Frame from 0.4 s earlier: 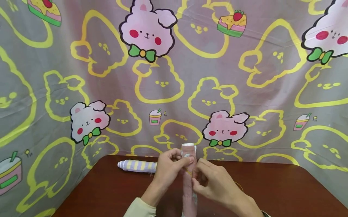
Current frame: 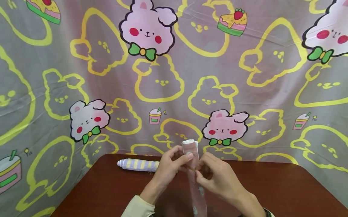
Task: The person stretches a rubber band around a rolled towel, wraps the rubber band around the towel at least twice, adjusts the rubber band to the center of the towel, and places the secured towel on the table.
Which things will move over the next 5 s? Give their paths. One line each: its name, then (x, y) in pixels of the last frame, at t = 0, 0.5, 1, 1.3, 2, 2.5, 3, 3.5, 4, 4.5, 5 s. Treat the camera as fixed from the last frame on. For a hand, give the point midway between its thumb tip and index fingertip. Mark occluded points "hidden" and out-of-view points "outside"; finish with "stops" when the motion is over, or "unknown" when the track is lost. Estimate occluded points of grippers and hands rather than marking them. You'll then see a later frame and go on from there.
pink floral rolled towel: (195, 182) (187, 182) (189, 183) (187, 183) (187, 183) (187, 183) (186, 184) (193, 183) (190, 181) (188, 183) (192, 180)
yellow rubber band: (192, 169) (189, 167) (190, 169) (187, 173) (187, 171) (188, 172) (186, 173) (192, 172) (189, 168) (189, 172) (191, 168)
right hand: (198, 173) (193, 168) (194, 171) (193, 179) (189, 171) (194, 172) (189, 173) (197, 173) (191, 171) (193, 176) (195, 170)

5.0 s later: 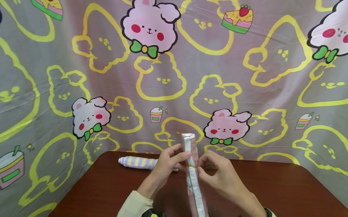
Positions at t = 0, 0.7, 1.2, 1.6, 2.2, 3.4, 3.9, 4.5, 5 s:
pink floral rolled towel: (194, 178) (189, 186) (189, 183) (187, 179) (189, 182) (186, 180) (187, 182) (190, 178) (188, 181)
yellow rubber band: (192, 167) (187, 175) (189, 172) (188, 165) (190, 170) (187, 168) (189, 171) (191, 168) (187, 171)
left hand: (191, 152) (187, 163) (188, 157) (189, 155) (192, 160) (189, 159) (190, 161) (188, 154) (190, 156)
right hand: (197, 169) (192, 178) (194, 178) (191, 170) (196, 174) (191, 171) (195, 175) (197, 169) (190, 171)

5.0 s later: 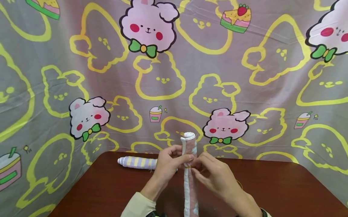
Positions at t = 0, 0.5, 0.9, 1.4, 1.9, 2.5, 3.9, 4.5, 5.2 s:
right hand: (192, 167) (195, 176) (197, 168) (193, 172) (198, 171) (195, 168) (193, 170) (197, 174) (194, 168)

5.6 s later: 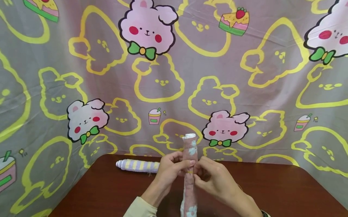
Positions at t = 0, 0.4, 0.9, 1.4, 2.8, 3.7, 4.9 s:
pink floral rolled towel: (190, 178) (187, 176) (188, 174) (191, 179) (186, 175) (201, 156) (230, 162)
yellow rubber band: (190, 174) (189, 173) (192, 171) (188, 172) (188, 173) (207, 159) (223, 163)
left hand: (193, 160) (189, 158) (190, 159) (191, 158) (190, 159) (174, 156) (159, 169)
right hand: (195, 176) (194, 177) (195, 172) (191, 175) (192, 174) (209, 161) (226, 163)

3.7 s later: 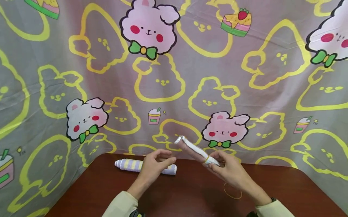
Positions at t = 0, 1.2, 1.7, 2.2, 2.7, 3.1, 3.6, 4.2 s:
pink floral rolled towel: (207, 160) (228, 164) (227, 168) (229, 170) (234, 170) stops
purple and yellow striped rolled towel: (142, 166) (146, 167) (147, 167) (147, 166) (151, 164) (155, 165) (164, 166) (174, 173)
yellow rubber band: (207, 160) (222, 164) (223, 168) stops
yellow rubber band: (233, 190) (233, 190) (233, 190) (233, 190) (233, 190) (233, 191) (222, 173) (205, 167)
left hand: (174, 157) (158, 170) (157, 170) (156, 169) (158, 166) (163, 166) (175, 163) (187, 167)
right hand: (209, 163) (225, 164) (225, 168) (225, 167) (233, 180) (238, 187) (224, 170) (205, 158)

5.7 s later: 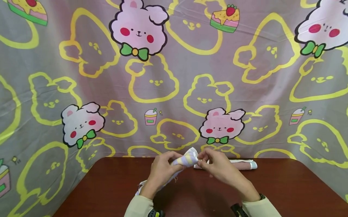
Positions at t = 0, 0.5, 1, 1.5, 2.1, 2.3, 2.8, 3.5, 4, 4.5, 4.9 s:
purple and yellow striped rolled towel: (169, 173) (171, 172) (172, 173) (170, 172) (171, 167) (176, 169) (175, 175) (175, 176) (181, 168) (178, 167) (176, 170)
yellow rubber band: (195, 162) (184, 161) (189, 159) (187, 168) (188, 155) (192, 154) (198, 164) (195, 164) (187, 159) (187, 155) (188, 156)
left hand: (184, 163) (182, 159) (183, 155) (181, 154) (179, 147) (185, 151) (192, 165) (195, 169) (190, 159) (187, 154) (186, 154)
right hand: (197, 162) (188, 170) (193, 163) (183, 183) (185, 157) (189, 153) (191, 157) (194, 160) (199, 154) (197, 165) (199, 170)

